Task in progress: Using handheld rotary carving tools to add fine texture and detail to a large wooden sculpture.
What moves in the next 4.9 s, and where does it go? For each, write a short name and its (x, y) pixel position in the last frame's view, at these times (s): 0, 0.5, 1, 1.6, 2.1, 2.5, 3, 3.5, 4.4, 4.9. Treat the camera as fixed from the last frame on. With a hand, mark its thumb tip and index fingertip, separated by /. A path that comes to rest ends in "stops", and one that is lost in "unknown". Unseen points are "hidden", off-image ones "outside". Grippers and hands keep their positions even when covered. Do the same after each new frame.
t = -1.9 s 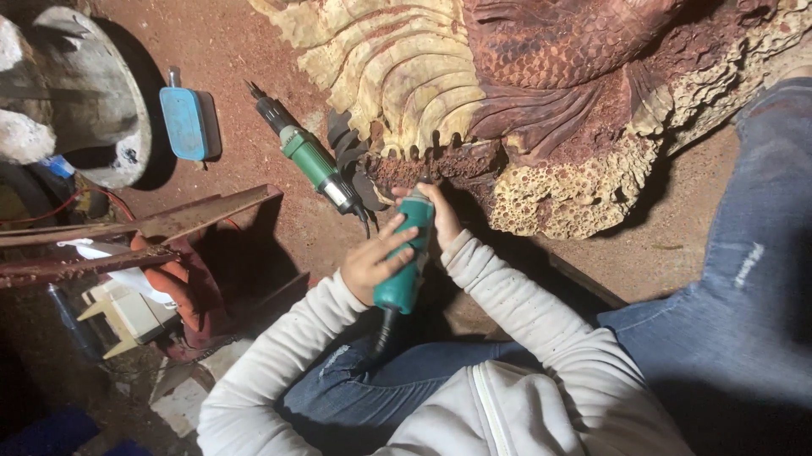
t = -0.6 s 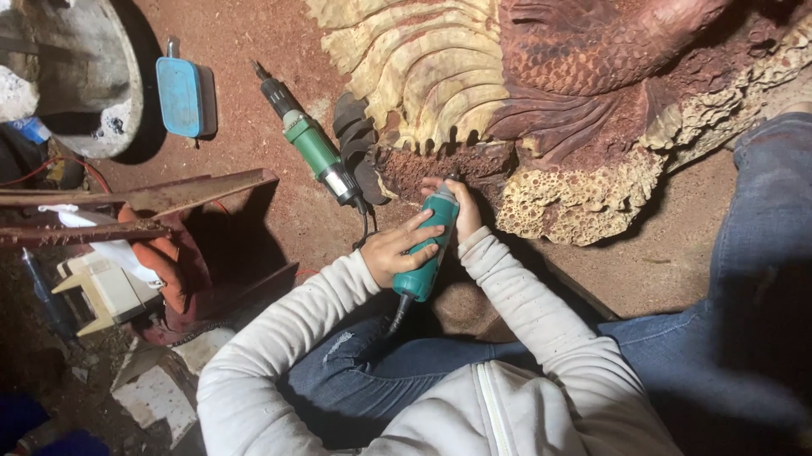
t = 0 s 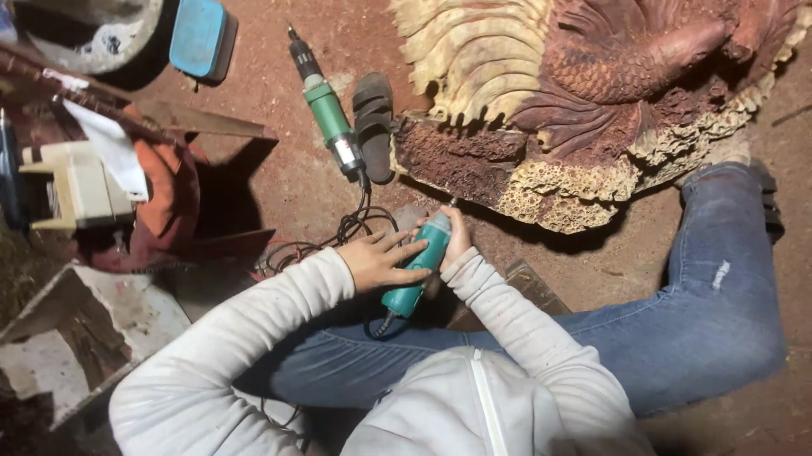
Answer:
teal rotary carving tool: (419, 263) (457, 284) (410, 252) (405, 224) (404, 222) (406, 220) (404, 222) (401, 216) (406, 216) (408, 219)
left hand: (408, 266)/(425, 270) outside (384, 256)/(406, 210) (409, 246)/(424, 223) (410, 237)/(424, 216) (411, 237)/(425, 216) (407, 242)/(422, 217) (412, 225)/(424, 206) (423, 219)/(432, 202) (418, 230)/(429, 210)
right hand: (447, 201)/(426, 216) (467, 227)/(446, 241) (433, 199)/(416, 212) (435, 176)/(415, 182) (437, 181)/(421, 180) (439, 179)/(421, 179) (434, 178)/(417, 176) stops

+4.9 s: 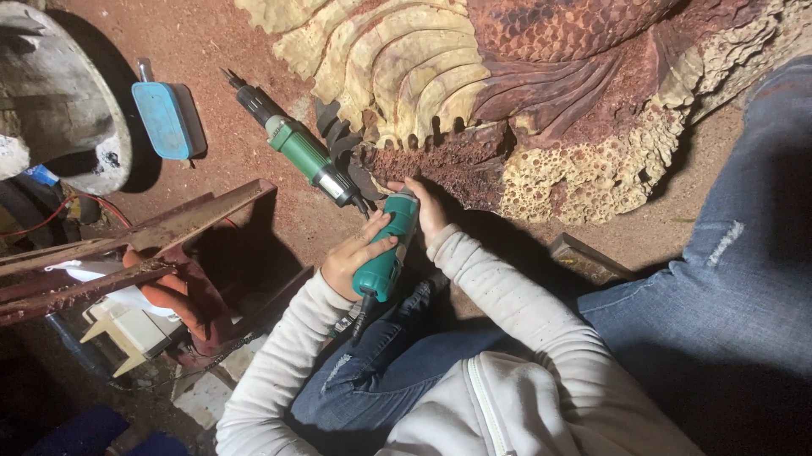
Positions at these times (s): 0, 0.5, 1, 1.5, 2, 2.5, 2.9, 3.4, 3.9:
teal rotary carving tool: (387, 246) (384, 245) (383, 244) (383, 246) (386, 256) (377, 258) (372, 251) (370, 245) (365, 242)
left hand: (393, 263)/(396, 237) (388, 259)/(392, 235) (387, 259)/(391, 235) (387, 260)/(391, 237) (388, 278)/(388, 248) (375, 281)/(366, 257) (374, 278)/(367, 251) (375, 269)/(366, 241) (363, 257)/(361, 235)
right hand: (407, 176)/(388, 179) (407, 177)/(390, 181) (411, 181)/(396, 180) (416, 183)/(401, 180) (412, 186)/(395, 192) (390, 186)/(383, 189) (387, 183)/(380, 184) (382, 178)/(376, 181) (386, 175)/(377, 177)

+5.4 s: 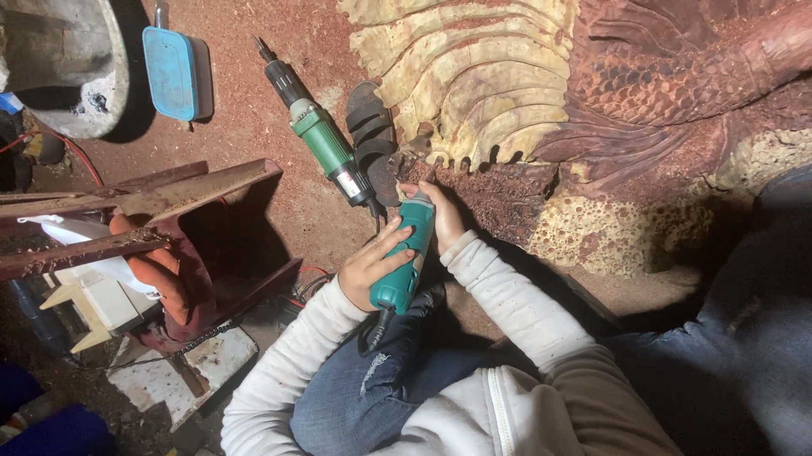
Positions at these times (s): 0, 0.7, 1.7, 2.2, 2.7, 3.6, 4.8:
teal rotary carving tool: (403, 253) (418, 253) (410, 272) (406, 270) (409, 272) (408, 269) (403, 278)
left hand: (414, 282)/(415, 251) (430, 277)/(430, 253) (410, 292)/(420, 277) (408, 298)/(415, 274) (408, 304)/(417, 275) (411, 294)/(417, 272) (405, 304)/(408, 280)
right hand: (421, 180)/(403, 180) (428, 176)/(407, 179) (417, 196)/(399, 195) (412, 199)/(394, 197) (416, 204)/(402, 198) (415, 201)/(401, 198) (414, 209)/(405, 206)

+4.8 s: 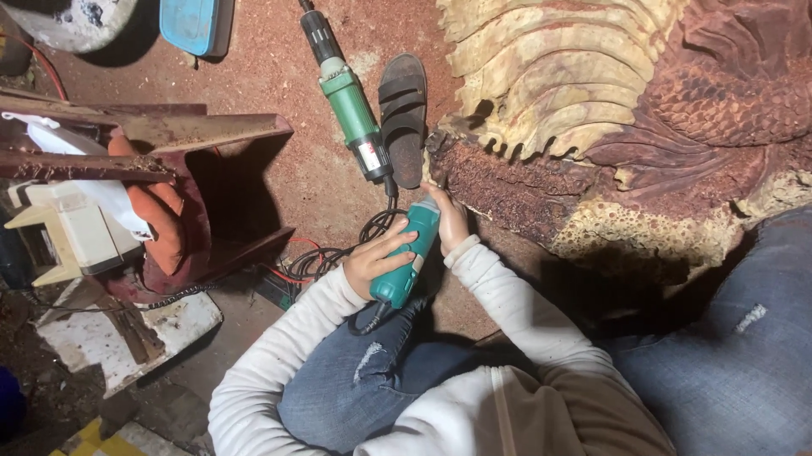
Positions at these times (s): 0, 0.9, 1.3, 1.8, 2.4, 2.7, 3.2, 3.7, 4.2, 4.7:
left hand: (407, 279)/(416, 254) (409, 275)/(419, 260) stops

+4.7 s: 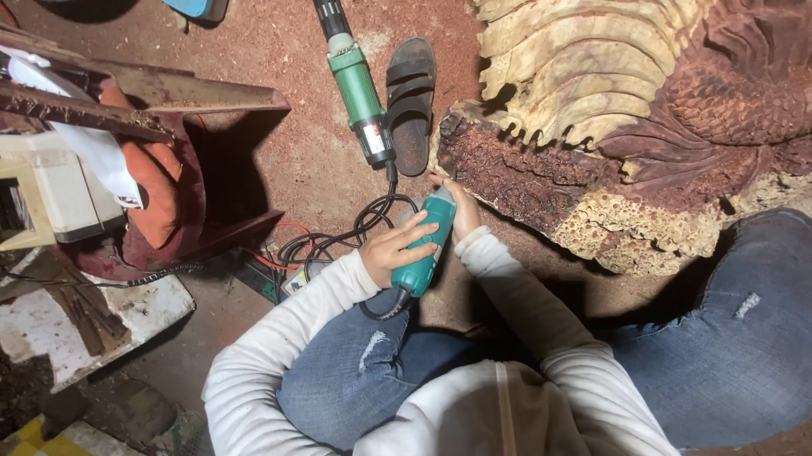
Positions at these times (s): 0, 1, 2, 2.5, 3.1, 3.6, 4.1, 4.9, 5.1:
teal rotary carving tool: (425, 242) (416, 240) (436, 271) (437, 263) (369, 199) (294, 116) (306, 105) (296, 99) (293, 94)
left hand: (424, 262)/(438, 247) (422, 265)/(429, 241) (422, 352)/(460, 310) (449, 346)/(454, 251) (403, 242)/(389, 204) (317, 157)/(288, 135) (327, 128)/(297, 115) (334, 115)/(318, 115) (346, 118)/(328, 114)
right hand: (446, 180)/(431, 174) (445, 181)/(429, 181) (481, 223)/(472, 231) (478, 226)/(462, 233) (538, 199)/(563, 186) (524, 223)/(553, 186) (512, 233)/(529, 190) (521, 230)/(523, 196) (521, 231)/(523, 196)

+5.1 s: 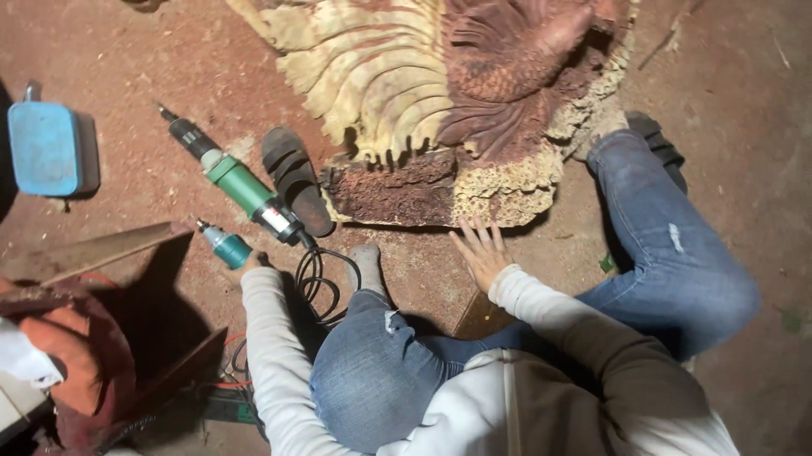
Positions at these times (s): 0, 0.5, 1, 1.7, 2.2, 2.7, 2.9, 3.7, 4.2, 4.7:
teal rotary carving tool: (230, 248) (230, 251) (243, 222) hidden hidden (226, 270) stops
left hand: (280, 245)/(264, 250) (293, 253)/(263, 250) (264, 252)/(225, 244) (291, 178)/(251, 145) (450, 190)/(469, 150) (451, 210)/(466, 171) (457, 206)/(461, 171) (412, 228)/(417, 207) (362, 229)/(334, 212) (395, 214)/(350, 202)
right hand: (467, 259)/(450, 232) (470, 256)/(464, 228) (507, 253)/(513, 219) unknown

